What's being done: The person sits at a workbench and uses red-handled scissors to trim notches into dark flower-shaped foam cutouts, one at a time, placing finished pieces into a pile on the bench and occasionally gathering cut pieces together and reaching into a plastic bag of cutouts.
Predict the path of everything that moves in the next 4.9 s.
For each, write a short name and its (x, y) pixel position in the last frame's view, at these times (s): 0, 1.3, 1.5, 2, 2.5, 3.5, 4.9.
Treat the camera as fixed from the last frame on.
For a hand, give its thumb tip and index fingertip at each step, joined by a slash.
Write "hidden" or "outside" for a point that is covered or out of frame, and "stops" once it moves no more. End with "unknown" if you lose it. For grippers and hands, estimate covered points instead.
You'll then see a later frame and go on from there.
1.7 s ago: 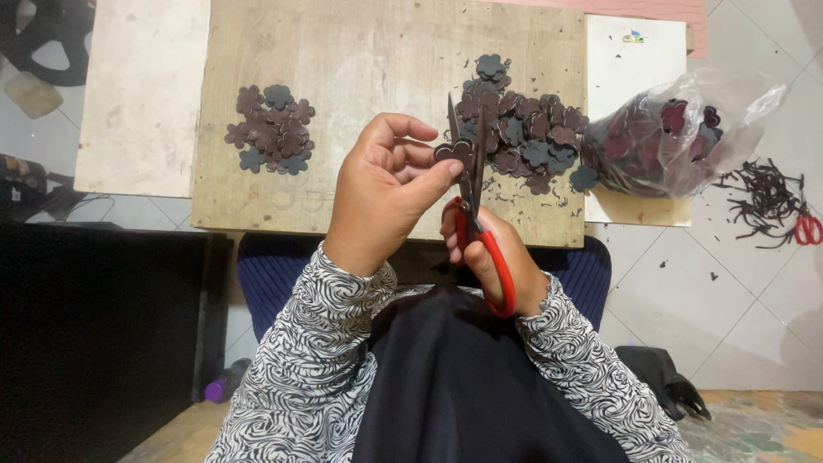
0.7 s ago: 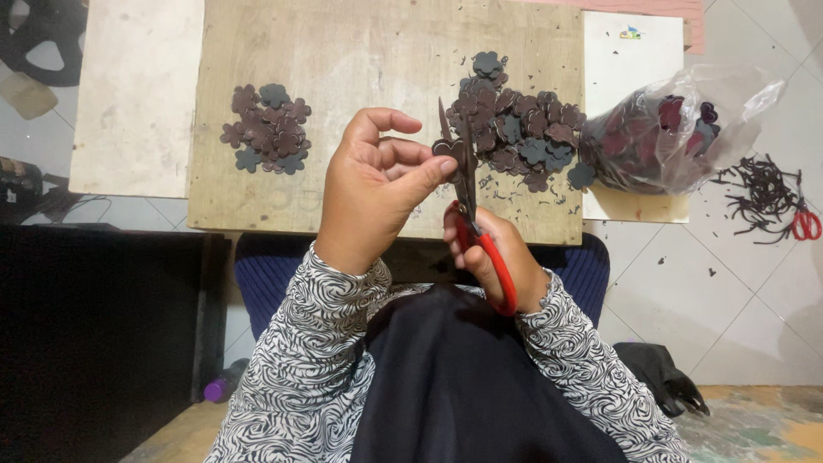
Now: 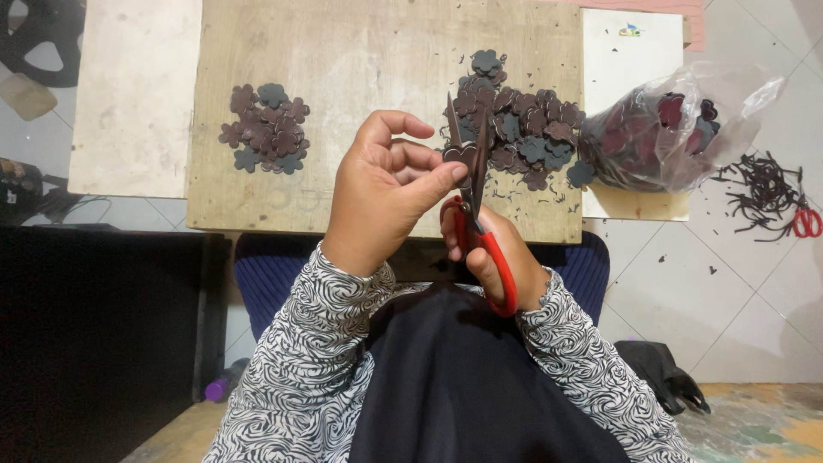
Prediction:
dark brown flower-shaped foam cutout: (460, 158) (465, 162) (469, 170) (473, 171) (468, 173) (465, 160) (477, 183)
left hand: (455, 169)/(426, 132) (458, 165)/(447, 148) (461, 173)/(454, 156) (461, 169)/(452, 161) (461, 176)/(453, 159) (461, 165)/(442, 149) (470, 183)/(458, 180)
right hand: (479, 258)/(442, 225) (489, 265)/(444, 223) (489, 269)/(442, 228) (498, 266)/(440, 218) (498, 269)/(441, 221) (487, 264)/(436, 208) (499, 261)/(444, 214)

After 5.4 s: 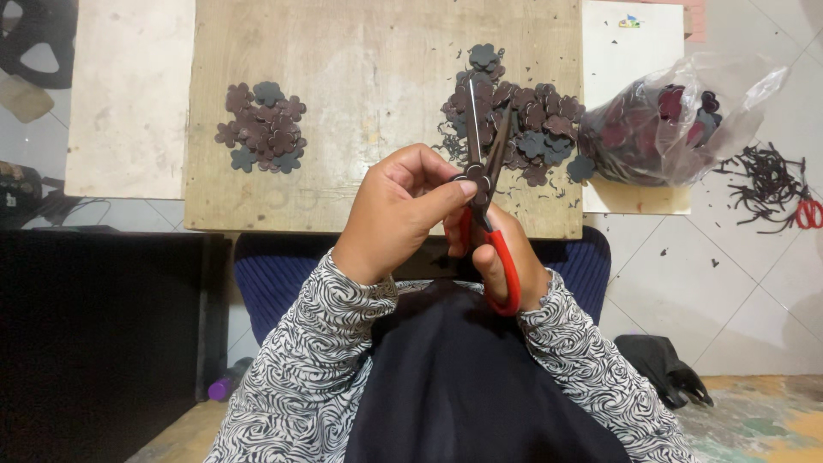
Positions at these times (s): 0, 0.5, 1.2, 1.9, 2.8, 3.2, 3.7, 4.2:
large red-handled scissors: (480, 212) (478, 213) (481, 210) (476, 210) (579, 152) (596, 143) (521, 202) (489, 211)
dark brown flower-shaped foam cutout: (473, 184) (470, 183) (475, 179) (461, 179) (475, 190) (484, 180) (483, 158) (480, 167)
left hand: (465, 187)/(454, 184) (464, 179)/(460, 181) (469, 172)/(466, 172) (456, 167)/(455, 161) (481, 193)/(473, 153) (487, 186)/(477, 169) (478, 167)/(483, 142) (469, 172)/(475, 147)
right hand: (488, 259)/(447, 220) (486, 266)/(439, 217) (485, 256)/(448, 221) (482, 249)/(450, 227) (502, 184)/(519, 166) (510, 170)/(529, 156) (498, 250)/(485, 209) (486, 263)/(456, 213)

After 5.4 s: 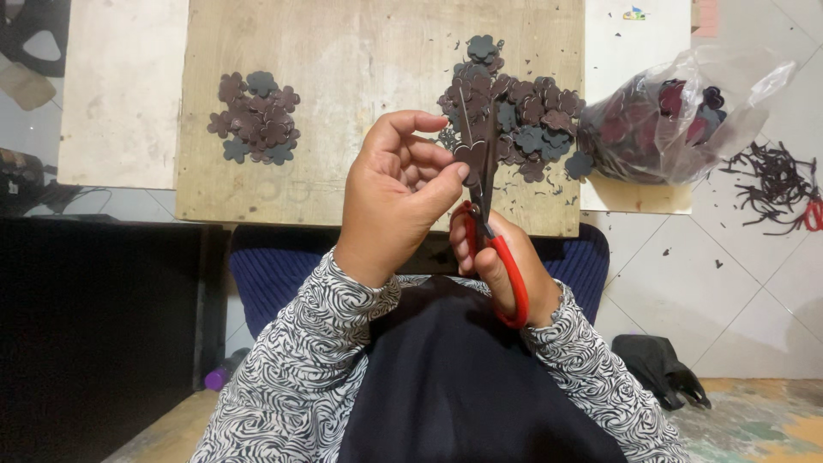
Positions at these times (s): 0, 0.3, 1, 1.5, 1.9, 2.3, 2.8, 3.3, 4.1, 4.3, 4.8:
large red-handled scissors: (478, 211) (481, 212) (479, 216) (474, 215) (474, 216) (474, 218) (475, 216) (478, 213) (580, 128) (619, 115) (605, 130)
dark brown flower-shaped foam cutout: (471, 161) (473, 160) (465, 155) (461, 164) (463, 165) (462, 168) (465, 170) (464, 152) (459, 137) (449, 135) (490, 148)
left hand: (461, 171)/(442, 124) (459, 172)/(442, 124) (452, 169)/(453, 172) (449, 173)/(446, 179) (449, 175)/(447, 180) (448, 177)/(446, 181) (456, 181)/(455, 183) (450, 165)/(449, 167) (442, 145)/(447, 145) (435, 144)/(443, 145) (416, 133)/(427, 115)
right hand: (491, 259)/(451, 233) (489, 257)/(454, 235) (493, 265)/(451, 232) (486, 265)/(452, 238) (482, 265)/(452, 240) (484, 267)/(461, 251) (492, 267)/(452, 240) (481, 259)/(451, 228) (487, 151)/(511, 133) (522, 126)/(538, 115) (508, 150)/(529, 136)

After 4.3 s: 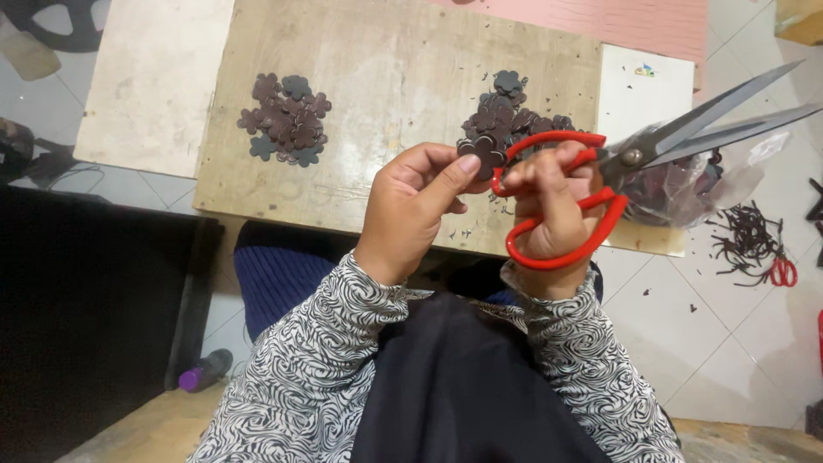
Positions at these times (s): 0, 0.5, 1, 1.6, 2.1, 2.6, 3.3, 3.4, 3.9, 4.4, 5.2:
large red-handled scissors: (628, 158) (614, 170) (618, 202) (554, 198) (484, 215) (485, 216) (487, 215) (487, 214) (490, 217) stops
dark brown flower-shaped foam cutout: (480, 157) (512, 174) (519, 184) (493, 162) (480, 168) (480, 166) (482, 166) (481, 165) (485, 176) (487, 181) (493, 188)
left hand: (467, 163)/(471, 165) (449, 152)/(459, 138) (515, 222)/(504, 186) (486, 169)/(490, 154) (468, 175)/(457, 132) (471, 173)/(455, 134) (474, 176)/(457, 138) (473, 175)/(456, 137) (479, 175)/(477, 164) (481, 182)/(479, 175) (490, 190)/(482, 188)
right hand: (543, 157)/(558, 150) (528, 177)/(547, 167) (537, 192)/(556, 183) (512, 220)/(507, 214) (465, 259)/(452, 216) (471, 255)/(454, 232) (488, 247)/(463, 243) (489, 246)/(462, 243) (496, 252)/(458, 241) (500, 257)/(455, 229) (501, 258)/(459, 233)

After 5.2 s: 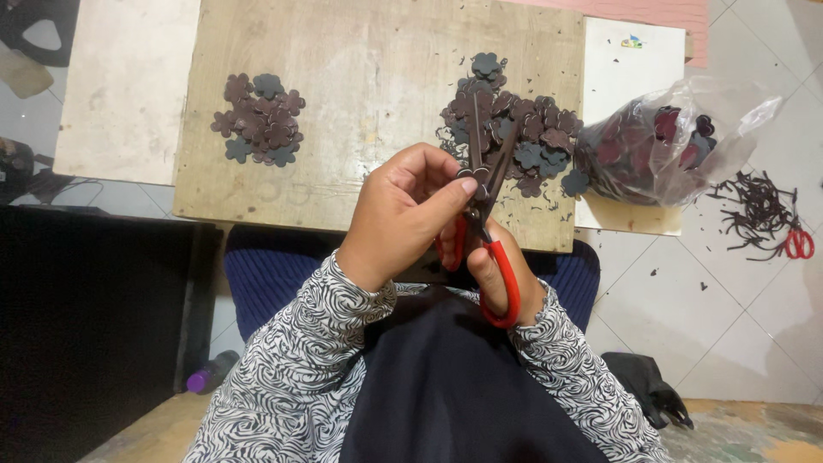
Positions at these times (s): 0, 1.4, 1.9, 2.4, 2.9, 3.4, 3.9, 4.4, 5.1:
right hand: (482, 259)/(443, 231) (471, 259)/(442, 243) (465, 254)/(445, 245) (461, 256)/(442, 245) (455, 254)/(442, 243) (455, 254)/(442, 243) (457, 255)/(442, 243) (460, 255)/(445, 238) (458, 263)/(441, 237)

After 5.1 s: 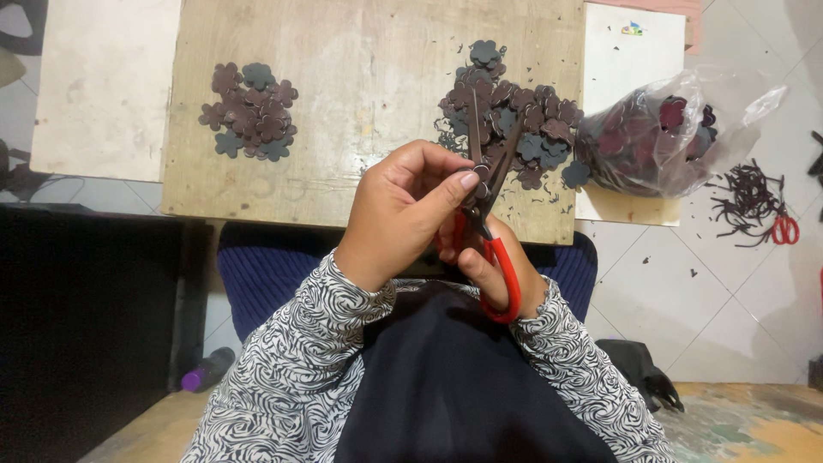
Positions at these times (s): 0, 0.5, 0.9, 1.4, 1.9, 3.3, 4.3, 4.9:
large red-handled scissors: (477, 213) (473, 212) (476, 214) (506, 228) (499, 223) (581, 199) (605, 205) (581, 201)
dark brown flower-shaped foam cutout: (475, 180) (468, 190) (473, 195) (507, 220) (503, 212) (492, 211) (523, 206) (495, 199)
left hand: (467, 179)/(465, 176) (460, 185)/(451, 185) (466, 193)/(457, 193) (493, 222)/(483, 221) (494, 214)/(484, 212) (480, 212)/(474, 204) (520, 212)/(511, 206) (479, 207)/(475, 210)
right hand: (466, 259)/(444, 232) (465, 262)/(437, 228) (471, 262)/(442, 234) (492, 295)/(468, 200) (483, 281)/(458, 199) (511, 216)/(515, 195) (539, 217)/(545, 206) (516, 214)/(529, 199)

